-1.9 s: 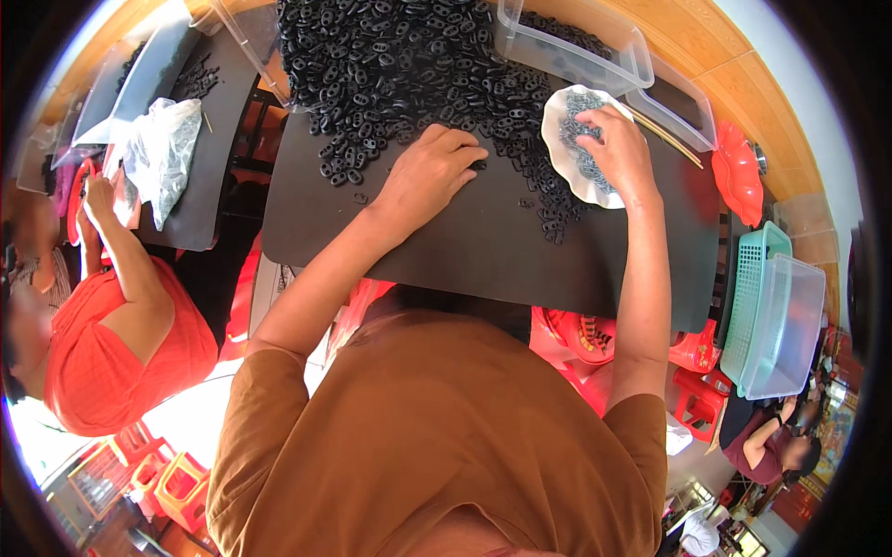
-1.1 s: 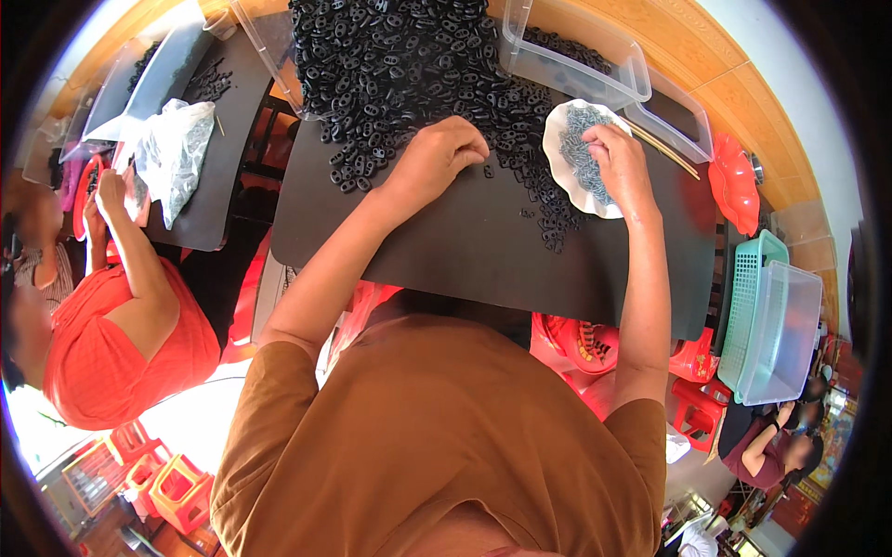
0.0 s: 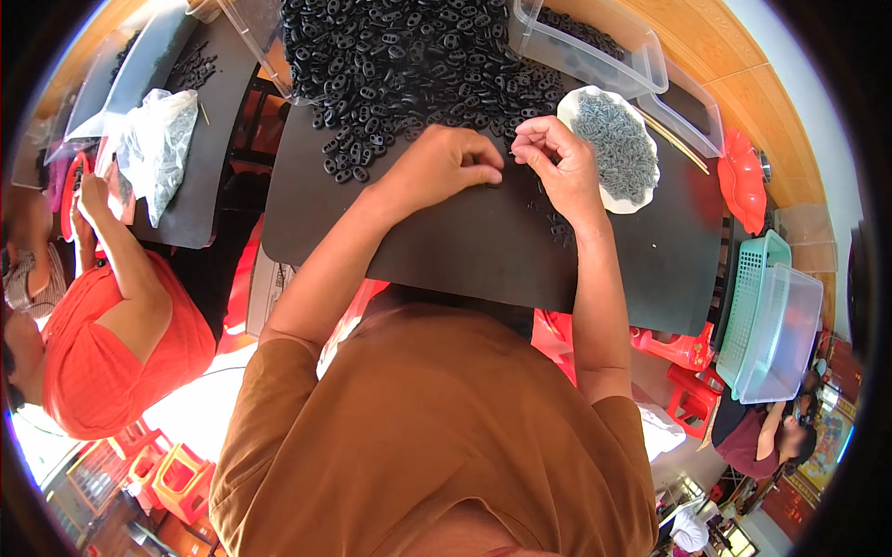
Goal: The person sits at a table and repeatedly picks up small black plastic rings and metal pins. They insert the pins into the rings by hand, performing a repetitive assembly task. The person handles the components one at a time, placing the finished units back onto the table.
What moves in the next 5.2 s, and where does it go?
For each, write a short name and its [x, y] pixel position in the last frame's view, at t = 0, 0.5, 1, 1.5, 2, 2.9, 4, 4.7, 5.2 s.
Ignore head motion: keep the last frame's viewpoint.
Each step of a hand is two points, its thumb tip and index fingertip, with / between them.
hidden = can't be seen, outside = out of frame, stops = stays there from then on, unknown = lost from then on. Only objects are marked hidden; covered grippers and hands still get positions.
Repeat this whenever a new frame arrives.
left hand: [495, 175]/[498, 164] [500, 160]/[506, 142] [486, 138]/[489, 135] [484, 147]/[489, 141] [480, 142]/[484, 136] [494, 164]/[498, 155] stops
right hand: [518, 146]/[519, 134] [503, 148]/[511, 145] [498, 187]/[507, 176] [496, 188]/[495, 184] [483, 199]/[491, 183] [508, 168]/[509, 147] stops

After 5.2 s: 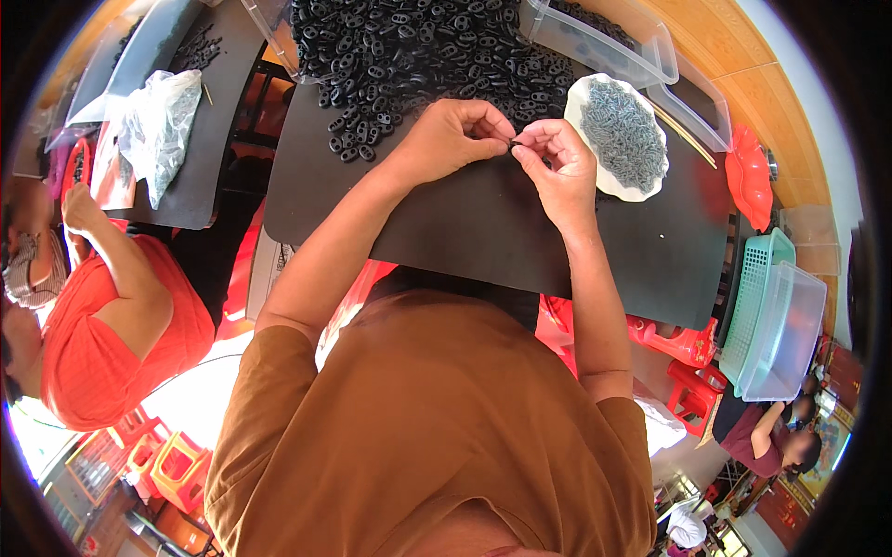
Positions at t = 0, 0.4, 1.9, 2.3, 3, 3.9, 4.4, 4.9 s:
black oval plastic ring: [511, 145] [511, 149] hidden [523, 115] [517, 114] [524, 126] [524, 129] [519, 137]
small metal pin: hidden hidden [571, 124] [550, 127] [541, 130] [536, 134] [535, 135] hidden
left hand: [504, 146]/[507, 138] [505, 149]/[509, 139] [518, 119]/[526, 106] [516, 113]/[525, 106] [505, 117]/[514, 106] [513, 133]/[526, 115] [512, 137]/[528, 121] [510, 139]/[520, 127]
right hand: [516, 148]/[525, 133] [515, 153]/[521, 142] [577, 127]/[576, 118] [556, 131]/[555, 125] [548, 131]/[549, 126] [539, 136]/[537, 131] [537, 139]/[536, 133] [526, 144]/[530, 140]

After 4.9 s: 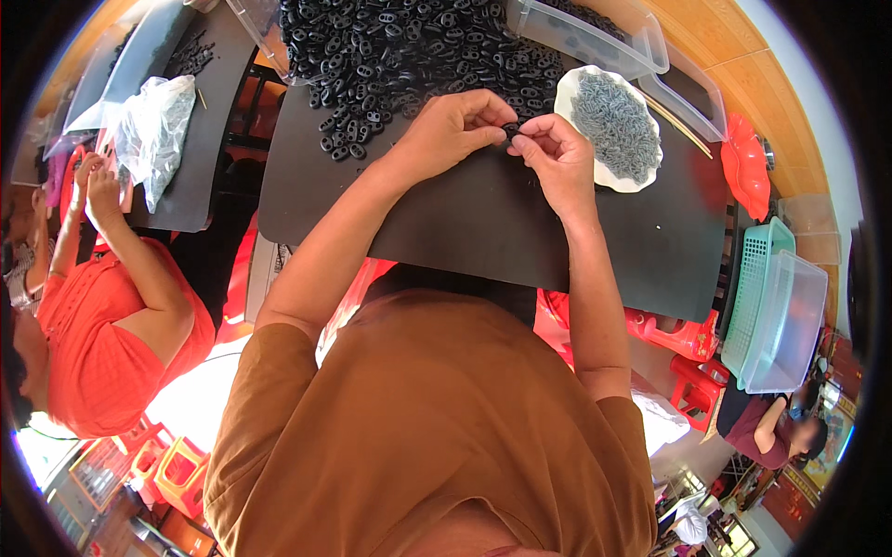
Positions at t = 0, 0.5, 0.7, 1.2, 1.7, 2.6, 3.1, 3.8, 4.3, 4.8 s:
black oval plastic ring: [510, 131] [484, 153] [492, 157] [491, 158] [489, 161] [482, 179] [481, 179] [487, 155] [493, 147] [496, 149]
left hand: [500, 133]/[510, 121] [475, 155]/[479, 145] [480, 157]/[483, 148] [483, 159]/[485, 151] [481, 161]/[482, 156] [472, 180]/[472, 176] [470, 180]/[471, 174] [476, 160]/[484, 148] [484, 153]/[495, 137] [488, 160]/[497, 143]
right hand: [518, 138]/[521, 134] [486, 162]/[495, 147] [493, 165]/[498, 150] [497, 166]/[503, 158] [496, 166]/[499, 160] [490, 184]/[494, 183] [489, 183]/[493, 183] [493, 160]/[496, 151] [498, 159]/[503, 146] [499, 162]/[506, 146]

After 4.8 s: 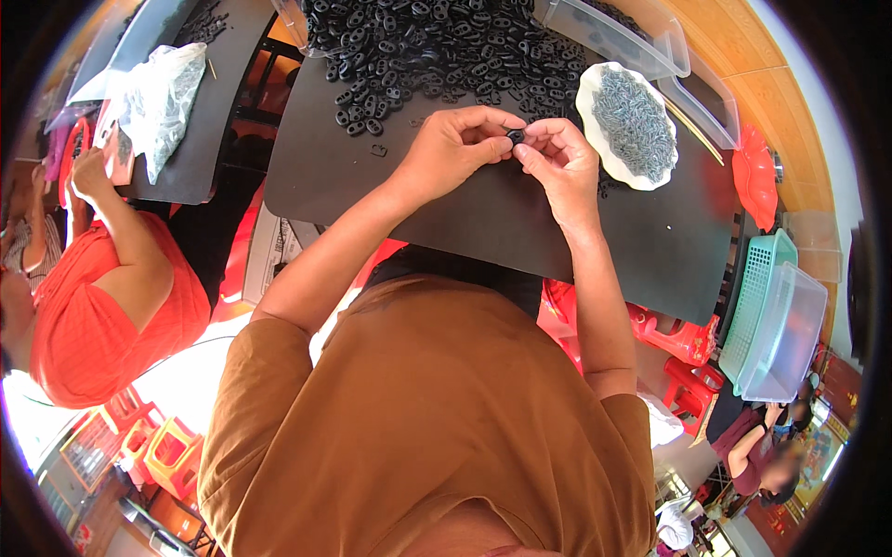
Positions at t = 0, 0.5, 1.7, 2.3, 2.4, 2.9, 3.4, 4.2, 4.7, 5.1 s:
left hand: [507, 146]/[516, 130] [510, 148]/[518, 137] [502, 146]/[503, 141] [508, 152]/[511, 141] [510, 153]/[511, 143] [509, 153]/[510, 146] [495, 136]/[495, 134] [497, 138]/[495, 134] [518, 136]/[521, 131] [517, 134]/[517, 132]
right hand: [518, 148]/[526, 133] [521, 151]/[529, 135] [523, 159]/[531, 155] [525, 152]/[524, 137] [526, 152]/[525, 136] [522, 159]/[527, 147] [530, 148]/[537, 129] stops

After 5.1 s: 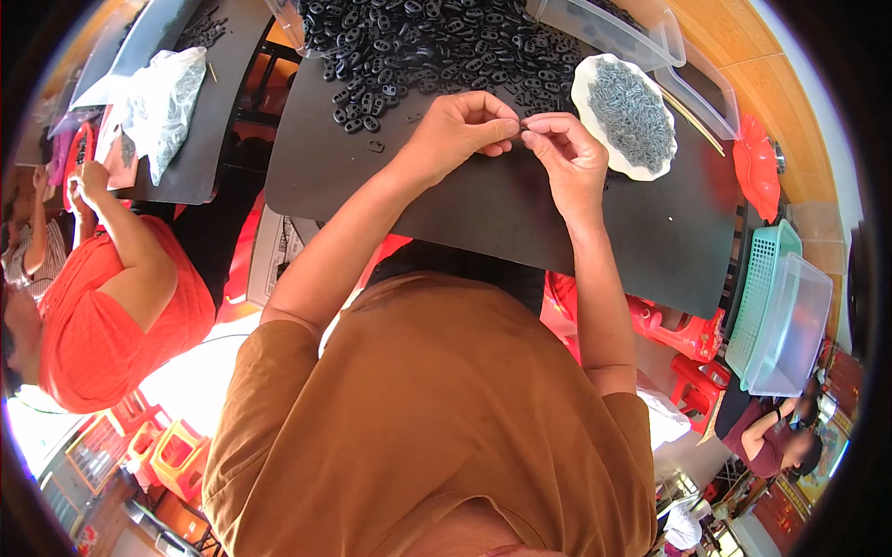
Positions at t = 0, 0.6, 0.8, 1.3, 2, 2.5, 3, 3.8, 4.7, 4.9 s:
black oval plastic ring: [521, 127] [525, 133] [521, 138] [522, 133] [473, 136] [482, 130] [496, 104] [508, 110] [509, 127] [505, 133]
small metal pin: [525, 121] hidden hidden hidden [547, 103] [539, 109] [519, 113] [517, 116] hidden hidden
left hand: [513, 127]/[513, 126] [510, 133]/[514, 126] [512, 138]/[518, 130] [512, 138]/[518, 124] [463, 106]/[475, 85] [481, 137]/[490, 122] [493, 105]/[499, 94] [498, 113]/[503, 99] [496, 130]/[506, 117] [496, 135]/[505, 121]
right hand: [526, 134]/[530, 127] [528, 138]/[529, 129] [524, 143]/[526, 135] [524, 139]/[526, 134] [551, 106]/[553, 102] [541, 111]/[544, 107] [527, 117]/[530, 111] [521, 119]/[523, 114] [506, 135]/[515, 125] [507, 140]/[516, 126]

